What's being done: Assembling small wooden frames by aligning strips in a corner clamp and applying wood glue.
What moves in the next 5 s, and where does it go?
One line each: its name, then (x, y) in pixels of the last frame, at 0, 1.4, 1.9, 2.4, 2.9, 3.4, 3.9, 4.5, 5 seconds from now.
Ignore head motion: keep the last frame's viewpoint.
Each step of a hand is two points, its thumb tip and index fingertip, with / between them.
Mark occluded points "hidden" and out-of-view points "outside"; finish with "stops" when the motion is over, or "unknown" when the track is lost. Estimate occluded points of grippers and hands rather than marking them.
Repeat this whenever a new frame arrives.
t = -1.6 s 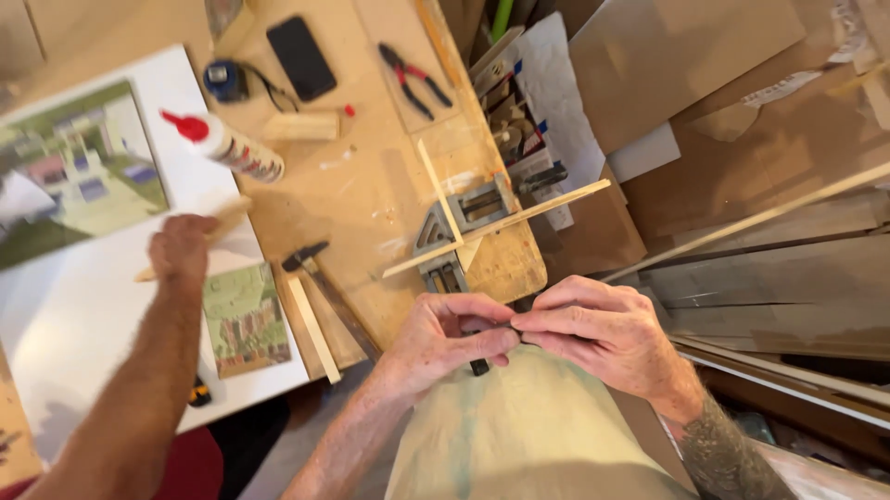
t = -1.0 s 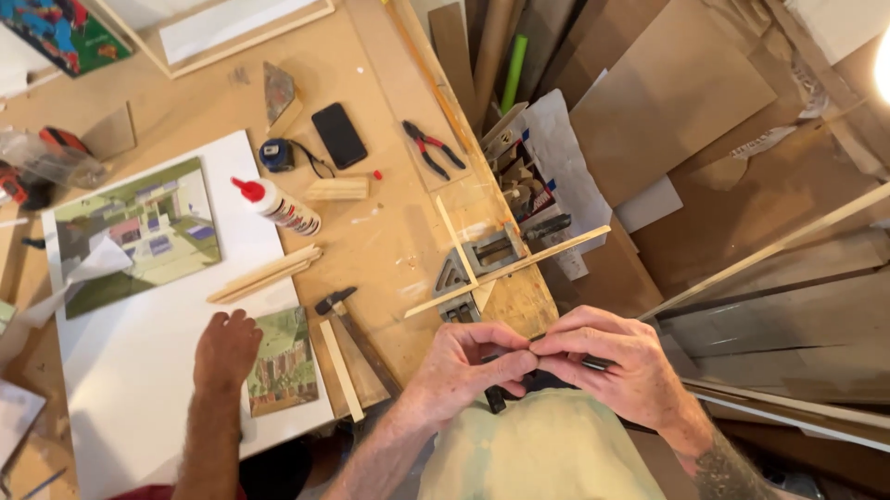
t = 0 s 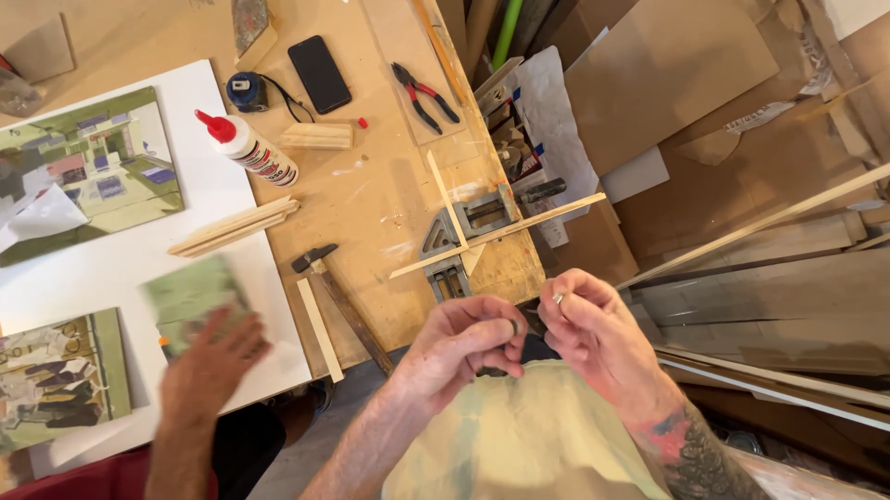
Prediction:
wooden-handled hammer: (341, 300) (341, 300) (341, 300) (341, 300) (341, 300) (341, 300) (348, 308) (455, 194) (447, 185)
small brad nail: (558, 299) (531, 298) (574, 297) (593, 309) (513, 379) (434, 397) hidden hidden (458, 245)
left hand: (513, 330)/(520, 328) (525, 312)/(527, 302) (569, 302)/(572, 303) (547, 356)/(559, 375) (511, 386)/(507, 382) (430, 401)/(428, 402) (373, 407)/(377, 408) (444, 281)/(441, 281) (458, 249)/(454, 251)
right hand: (561, 299)/(560, 297) (539, 303)/(536, 302) (579, 294)/(584, 292) (598, 310)/(604, 325) (526, 373)/(518, 371) (440, 390)/(445, 390) (353, 333)/(381, 323) (465, 263)/(475, 246) (465, 238)/(475, 226)

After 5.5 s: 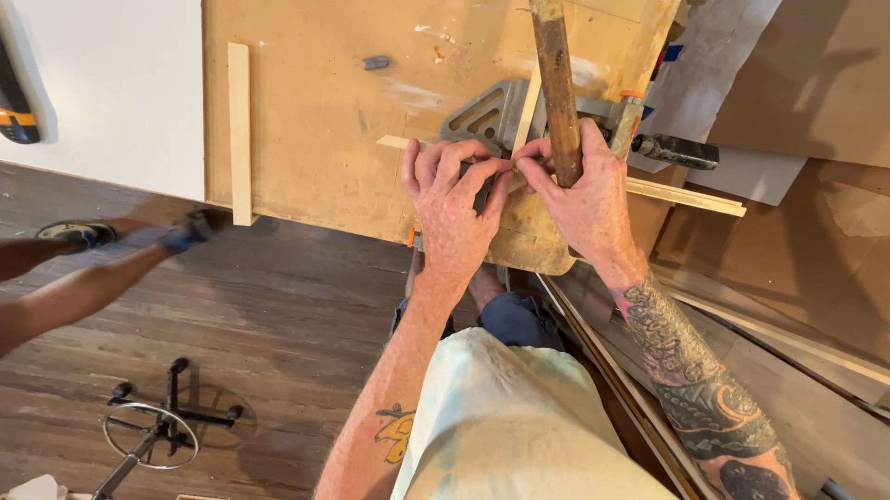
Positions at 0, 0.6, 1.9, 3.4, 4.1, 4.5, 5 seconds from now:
wooden-handled hammer: (555, 69) (556, 73) (554, 75) (583, 251) (576, 98) (558, 91) (557, 87)
right hand: (528, 158)/(552, 157) (527, 157)/(549, 153) (521, 161)/(544, 159) (581, 318)/(597, 266) (535, 165)/(557, 134) (530, 164)/(547, 132) (527, 164)/(545, 132)

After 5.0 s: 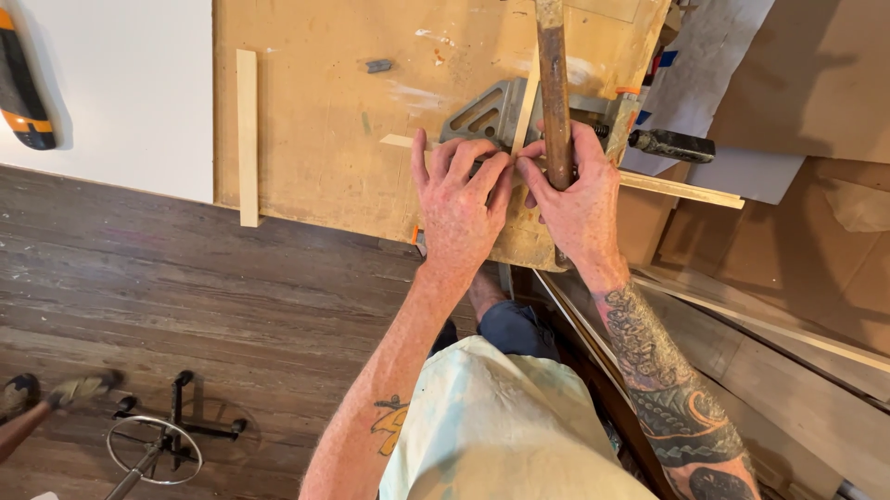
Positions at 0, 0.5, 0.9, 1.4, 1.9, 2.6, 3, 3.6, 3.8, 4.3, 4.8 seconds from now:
wooden-handled hammer: (553, 83) (592, 223) (561, 235) (567, 238) (566, 238) (576, 241) (608, 254) (621, 248) (576, 249) (598, 253) (569, 252)
left hand: (507, 161)/(509, 162) (504, 167)/(506, 167) (505, 163)/(509, 160) (506, 162)/(510, 159) (507, 163)/(511, 161) (508, 163)/(510, 159) (504, 172)/(503, 151) (493, 226)/(475, 176) (480, 224)/(475, 173) stops
right hand: (526, 160)/(543, 128) (598, 287)/(611, 224) (574, 306)/(570, 257) (574, 302)/(577, 250) (573, 303)/(577, 252) (580, 308)/(590, 254) (594, 340)/(625, 280) (598, 345)/(600, 311) (584, 337)/(580, 316) (585, 342)/(595, 315) (577, 331)/(580, 316)

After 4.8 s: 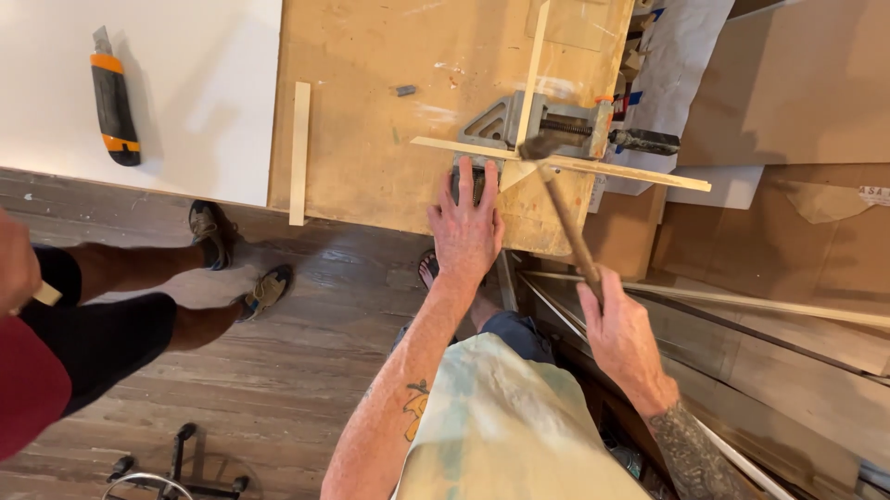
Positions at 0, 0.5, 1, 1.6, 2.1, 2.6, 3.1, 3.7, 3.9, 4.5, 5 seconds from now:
wooden-handled hammer: (569, 225) (582, 217) (615, 217) (608, 212) (582, 218) (596, 210) (618, 195) (607, 207) (591, 202) (586, 216) (590, 232)
left hand: (490, 212)/(491, 163) (489, 210)/(491, 164) (488, 212)/(492, 163) (488, 211)/(493, 162) (488, 210)/(495, 162) (487, 208)/(493, 162) (496, 215)/(491, 160) (525, 202)/(513, 154) (524, 200)/(510, 161) (524, 198)/(513, 162) (497, 200)/(496, 159)
right hand: (583, 291)/(584, 281) (580, 287)/(587, 270) (597, 295)/(604, 278) (602, 283)/(607, 265) (589, 284)/(593, 268) (597, 279)/(602, 262) (619, 270)/(617, 257) (625, 268)/(617, 255) (616, 262)/(610, 248) (597, 287)/(594, 274) (584, 296)/(586, 278)

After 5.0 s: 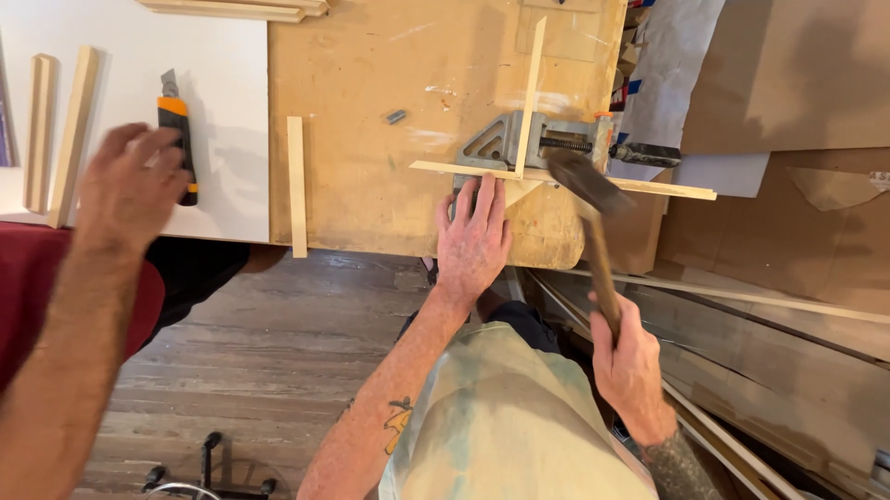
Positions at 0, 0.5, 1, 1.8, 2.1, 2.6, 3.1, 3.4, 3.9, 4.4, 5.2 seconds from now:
wooden-handled hammer: (597, 250) (588, 214) (336, 194) (352, 183) stops
black clamp screw handle: hidden hidden hidden (472, 287) (473, 281) (471, 278) (472, 278) (483, 281) (482, 301) stops
black clamp screw handle: (649, 156) (649, 156) (649, 156) (636, 159) (637, 160) (624, 156) (623, 159) (625, 150) (655, 152) (658, 161) (668, 156)
left hand: (501, 221)/(497, 183) (511, 240)/(494, 198) (348, 215)/(346, 205) (494, 287)/(474, 292) (488, 281)/(482, 297) (483, 283)/(477, 301) (482, 286)/(479, 304) (507, 291)/(485, 307) (491, 303)/(478, 303) (460, 294)/(489, 299) (468, 296)/(498, 320)
right hand: (594, 315)/(595, 296) (587, 296)/(572, 288) (420, 360)/(400, 343) (615, 132)/(661, 146) (617, 138)/(642, 180) (619, 142)/(638, 169) (623, 138)/(637, 176) (629, 134)/(651, 162) (660, 135)/(652, 147) (669, 124)/(660, 133) (665, 173)/(680, 150)

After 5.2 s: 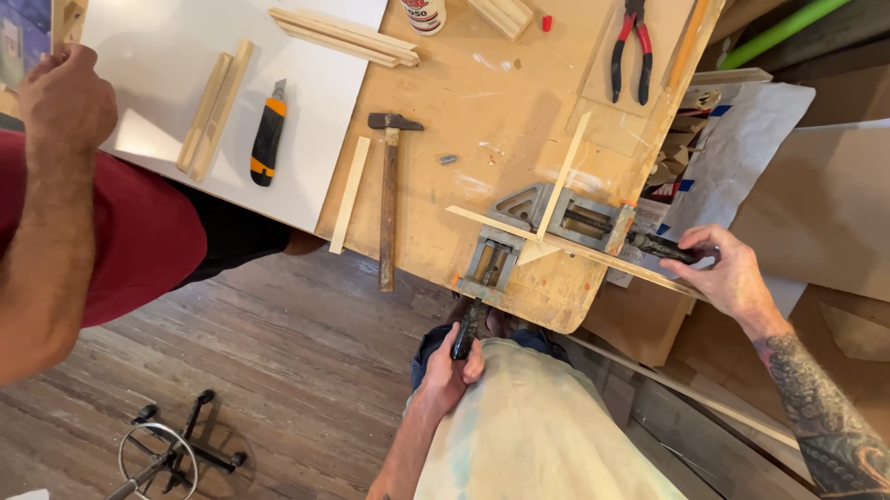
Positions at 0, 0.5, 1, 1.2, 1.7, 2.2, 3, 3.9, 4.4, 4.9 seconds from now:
L-shaped wooden frame corner: (541, 232) (541, 232) (541, 232) (541, 232) (541, 232) (541, 232) (537, 231) (531, 230) (524, 254) (543, 297)
left hand: (457, 325)/(477, 355) (475, 339)/(464, 338) (451, 325)/(484, 349) (479, 342)/(458, 331) (481, 347)/(456, 315) (471, 344)/(460, 332) (484, 244)/(494, 215) (511, 252)/(507, 217) (504, 298)/(518, 245) (536, 340)/(547, 292)
right hand: (666, 266)/(684, 248) (674, 239)/(666, 248) (663, 265)/(678, 246) (676, 232)/(667, 261) (676, 240)/(673, 246) (650, 242)/(655, 229) (552, 171)/(571, 162) (542, 147)/(571, 141) (538, 290)/(528, 226) (559, 346)/(556, 286)

